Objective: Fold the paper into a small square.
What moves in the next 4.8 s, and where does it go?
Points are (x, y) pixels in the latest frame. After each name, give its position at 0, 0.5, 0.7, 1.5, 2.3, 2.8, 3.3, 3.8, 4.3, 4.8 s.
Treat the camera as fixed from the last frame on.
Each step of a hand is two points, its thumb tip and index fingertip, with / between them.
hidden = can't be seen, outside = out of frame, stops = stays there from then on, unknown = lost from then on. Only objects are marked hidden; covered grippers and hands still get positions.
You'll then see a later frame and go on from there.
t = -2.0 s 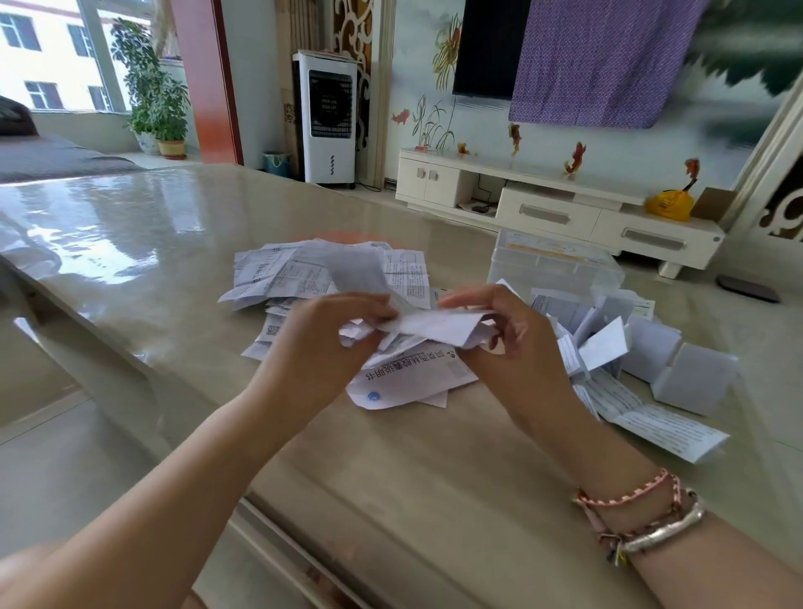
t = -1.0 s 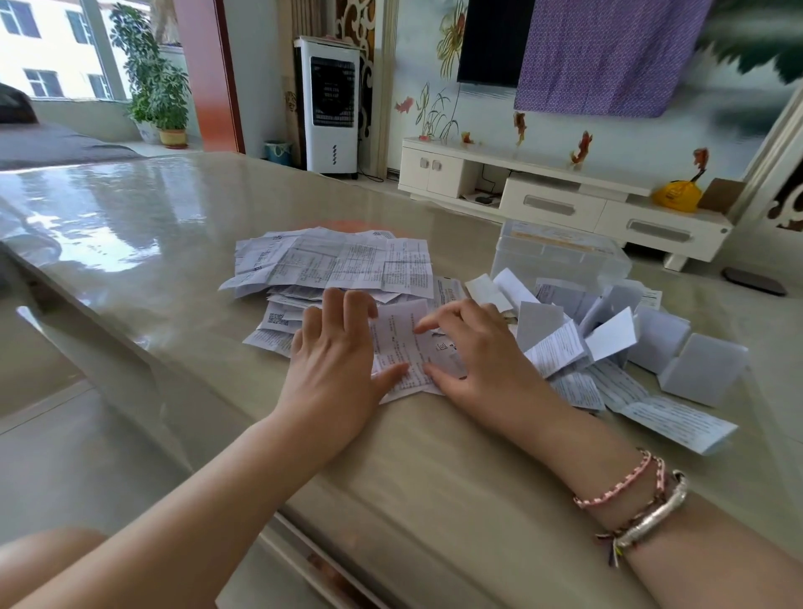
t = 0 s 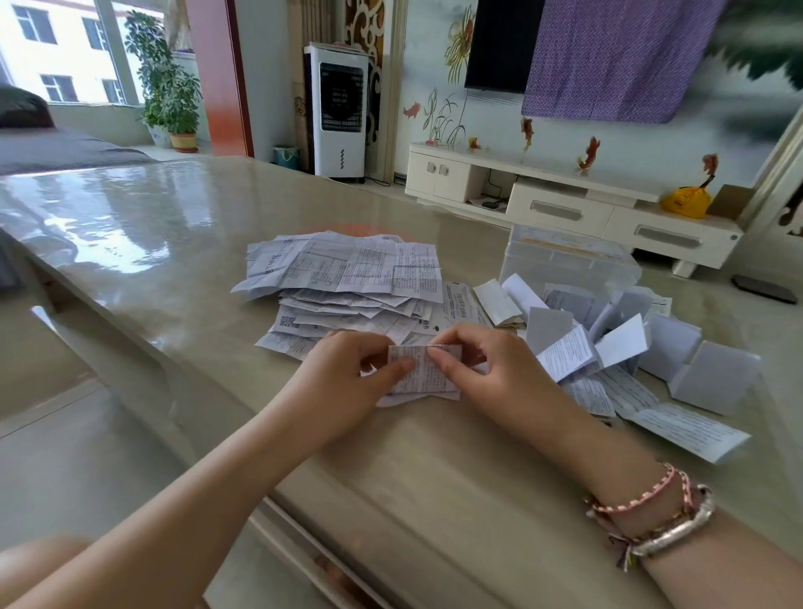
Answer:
printed paper leaflet: (423, 370) (423, 366) (412, 371) (475, 312) (489, 313) (499, 314) stops
printed paper leaflet with QR code: (364, 267) (364, 267) (364, 267) (364, 267) (383, 284) (387, 287) (413, 254) (398, 272) (376, 312) (385, 343)
left hand: (419, 354)/(390, 378) (413, 352)/(403, 334) (404, 353)/(399, 341) (412, 302)/(415, 278) (424, 333)/(418, 283) (387, 302)/(392, 320) (335, 261)/(356, 273) (313, 255)/(323, 283) (290, 281)/(292, 305) (325, 323)/(310, 266)
right hand: (429, 350)/(427, 357) (430, 364)/(421, 341) (421, 379)/(413, 358) (515, 332)/(494, 321) (472, 337)/(475, 294) (445, 337)/(450, 276) (468, 326)/(485, 281) (453, 319)/(449, 286) (474, 320)/(475, 320) (397, 381)/(387, 344)

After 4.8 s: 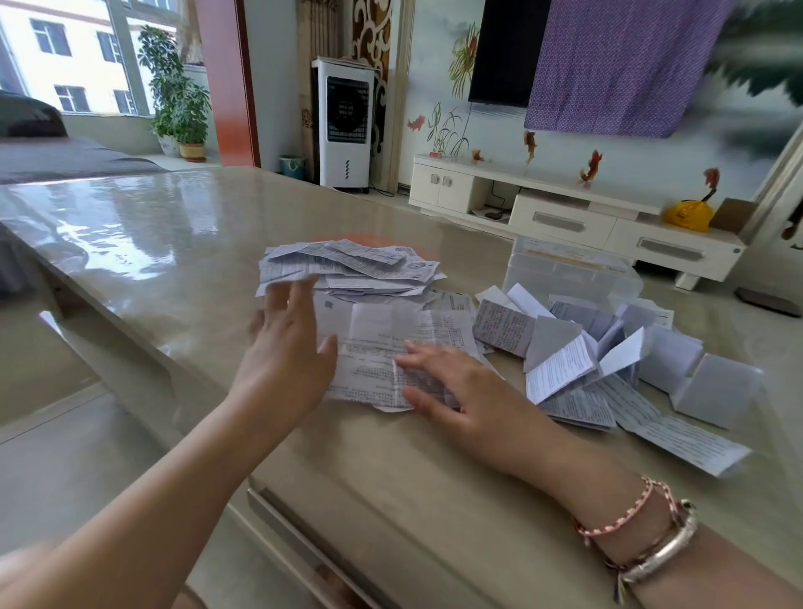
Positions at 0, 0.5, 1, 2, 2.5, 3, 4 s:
printed paper leaflet with QR code: (389, 352) (391, 356) (402, 345) (387, 368) (414, 373) (426, 379) (422, 405)
left hand: (330, 331)/(317, 275) (401, 403)/(404, 350) (381, 363)/(378, 362) (370, 346)/(375, 318) (396, 376)/(402, 329) (432, 400)/(411, 333) (389, 364)/(377, 345)
right hand: (401, 390)/(391, 353) (420, 401)/(408, 356) (455, 351)/(442, 347) (407, 392)/(389, 356) (454, 370)/(431, 352) (439, 345)/(449, 345) (429, 367)/(436, 325)

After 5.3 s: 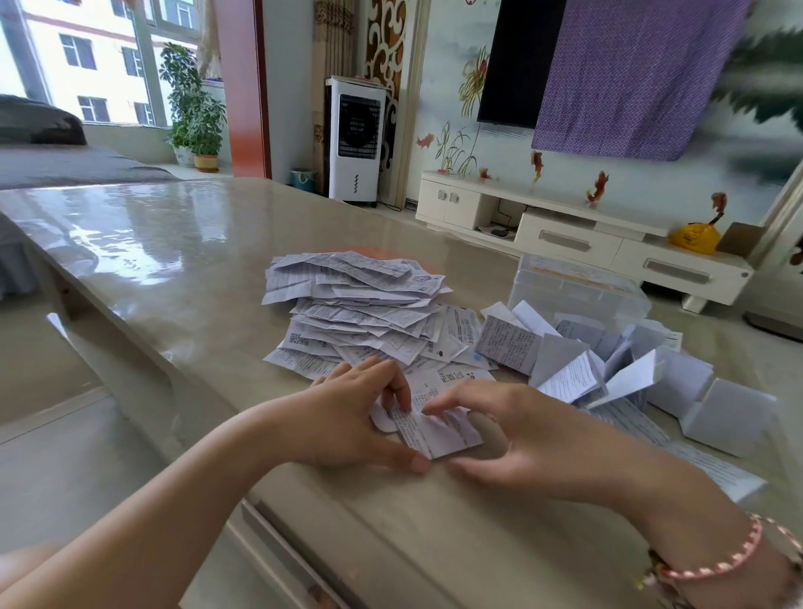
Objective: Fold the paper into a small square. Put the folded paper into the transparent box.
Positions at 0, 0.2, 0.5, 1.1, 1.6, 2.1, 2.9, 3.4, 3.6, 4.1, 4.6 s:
printed paper leaflet: (508, 344) (508, 344) (508, 344) (508, 344) (508, 344) (508, 344) (500, 337) (495, 332) (497, 308) (479, 334) (466, 328)
printed paper leaflet with QR code: (435, 427) (435, 426) (431, 406) (435, 413) (456, 394) (485, 356) (493, 341) (440, 339) hidden hidden hidden
folded printed leaflet: (571, 378) (571, 378) (571, 378) (571, 378) (571, 378) (566, 400) (528, 350) hidden hidden hidden hidden
folded white paper: (556, 355) (556, 355) (556, 355) (556, 355) (556, 355) (556, 355) (556, 355) (556, 355) (556, 355) (567, 366) (541, 324)
left hand: (430, 468)/(408, 407) (430, 461)/(412, 412) (416, 401)/(392, 415) (430, 428)/(399, 400) (437, 384)/(415, 380) (466, 339)/(465, 341) (480, 323)/(476, 323) (419, 313)/(446, 306) (484, 306)/(481, 310) (485, 329)/(466, 277) (479, 339)/(488, 318)
right hand: (446, 453)/(418, 406) (456, 437)/(418, 412) (436, 398)/(426, 391) (428, 414)/(446, 397) (458, 384)/(468, 369) (545, 384)/(531, 371) (532, 320)/(519, 318) (519, 327)/(519, 328) (510, 312)/(520, 313) (574, 361)/(558, 329) (544, 316)/(549, 309)

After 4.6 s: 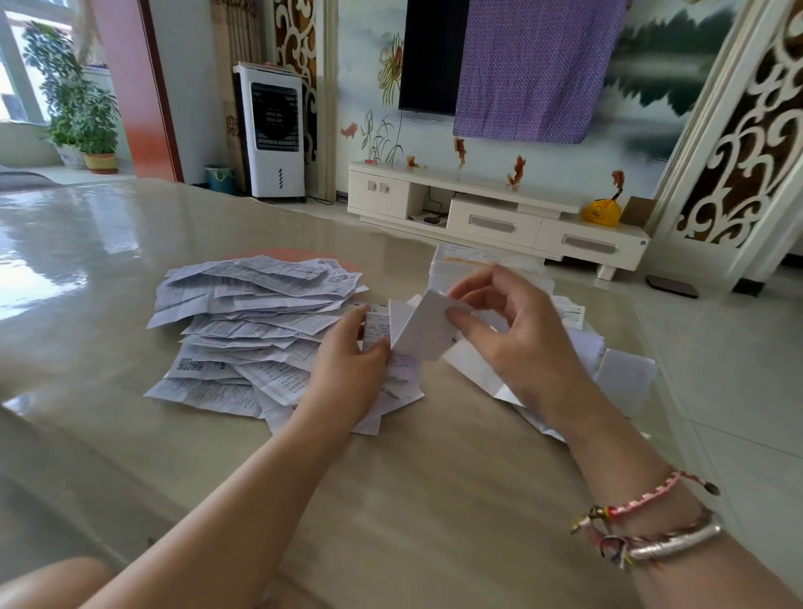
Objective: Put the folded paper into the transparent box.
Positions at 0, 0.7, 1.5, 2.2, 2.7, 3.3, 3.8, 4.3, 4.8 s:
folded white paper: (424, 326) (430, 353) hidden hidden hidden hidden hidden hidden hidden
folded white paper: (477, 367) (477, 367) (474, 352) (451, 343) (436, 318) (448, 342) (444, 364) (460, 353) (441, 355)
long printed paper slip: (602, 440) (602, 440) (602, 440) (602, 440) (602, 440) (602, 440) (602, 440) (602, 440) (517, 412)
left hand: (389, 340)/(397, 316) (411, 367)/(405, 331) (426, 346)/(439, 327) (425, 351)/(437, 312) (417, 339)/(422, 291) (428, 368)/(419, 345) (427, 392)/(417, 344) (447, 371)/(430, 365) (423, 353)/(415, 347)
right hand: (445, 311)/(447, 304) (449, 340)/(450, 310) (469, 343)/(451, 339) (460, 341)/(474, 341) (468, 363)/(450, 374) (452, 333)/(453, 323) (449, 356)/(421, 308) (446, 364)/(444, 338) (520, 412)/(530, 354)

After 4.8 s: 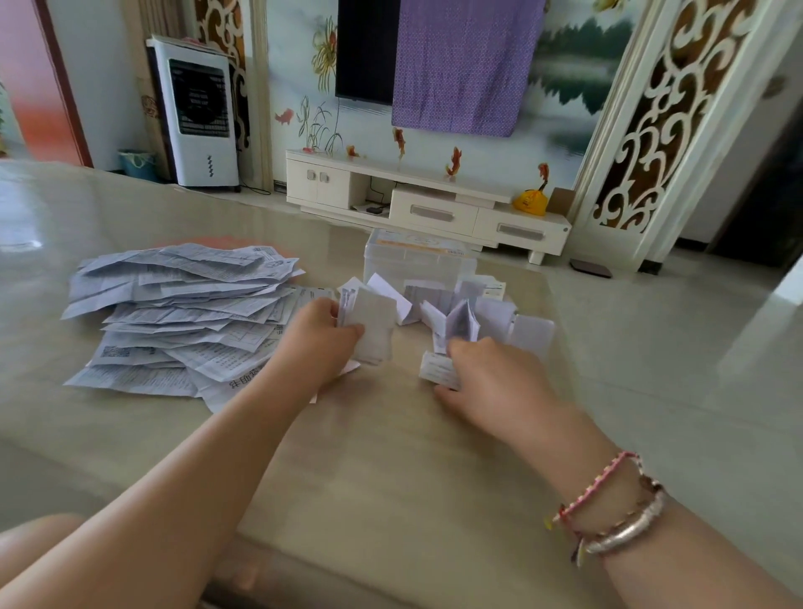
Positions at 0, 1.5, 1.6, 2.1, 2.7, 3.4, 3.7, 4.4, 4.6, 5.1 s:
long printed paper slip: (442, 370) (425, 335) (429, 337) (420, 339) hidden hidden hidden hidden hidden hidden
folded white paper: (531, 335) (531, 335) (528, 341) (462, 344) (415, 329) hidden hidden hidden hidden hidden
folded white paper: (494, 316) (494, 316) (494, 316) (494, 316) (494, 323) (397, 311) (357, 258) (373, 230) (366, 214) (379, 240)
left hand: (358, 326)/(351, 321) (421, 337)/(428, 325) (423, 341)/(430, 328) (424, 355)/(443, 338) (414, 329)/(415, 321) (404, 308)/(408, 303) (369, 260)/(360, 256) (381, 230)/(381, 226) (377, 214)/(369, 210) (394, 241)/(384, 228)
right hand: (445, 371)/(453, 321) (537, 338)/(568, 316) (534, 350)/(545, 341) (473, 345)/(476, 348) (508, 319)/(510, 319) (435, 284)/(430, 283) (429, 264)/(426, 226) (429, 252)/(419, 241) (432, 209)/(426, 201) (451, 187)/(444, 167)

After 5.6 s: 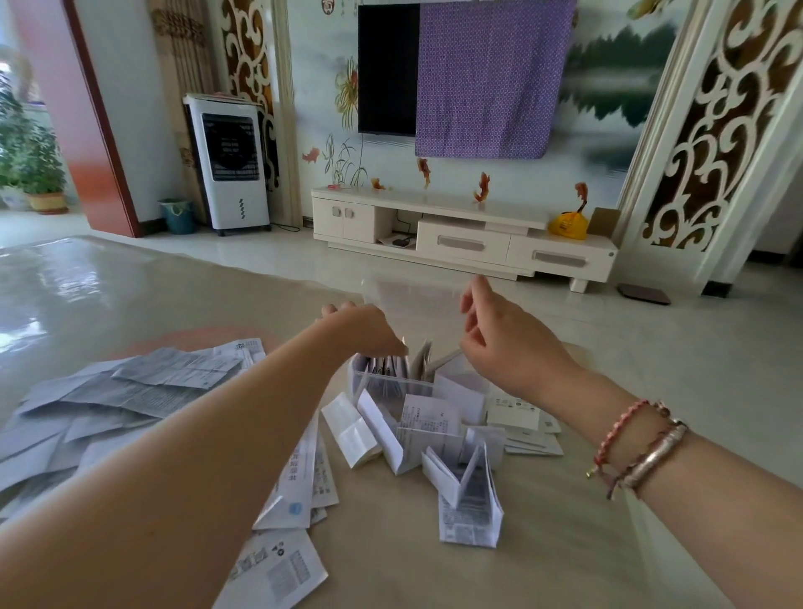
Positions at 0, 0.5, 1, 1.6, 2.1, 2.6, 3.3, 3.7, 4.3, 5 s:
printed paper leaflet: hidden hidden (108, 426) (124, 441) (222, 514) (280, 567) outside outside (300, 562) (310, 593)
left hand: (402, 341)/(369, 329) (221, 417)/(248, 393) (70, 495)/(102, 432) (172, 489)/(118, 451) (236, 542)/(246, 558) (243, 592)/(217, 534) outside/(315, 551) outside (241, 598)/(255, 542) (269, 597)/(299, 579)
right hand: (467, 331)/(463, 312) (359, 432)/(354, 444) (200, 461)/(185, 407) (258, 451)/(237, 450) (299, 539)/(308, 455) (326, 529)/(342, 551) outside/(299, 557) outside/(284, 603) (326, 553)/(347, 510) (346, 600)/(300, 556)

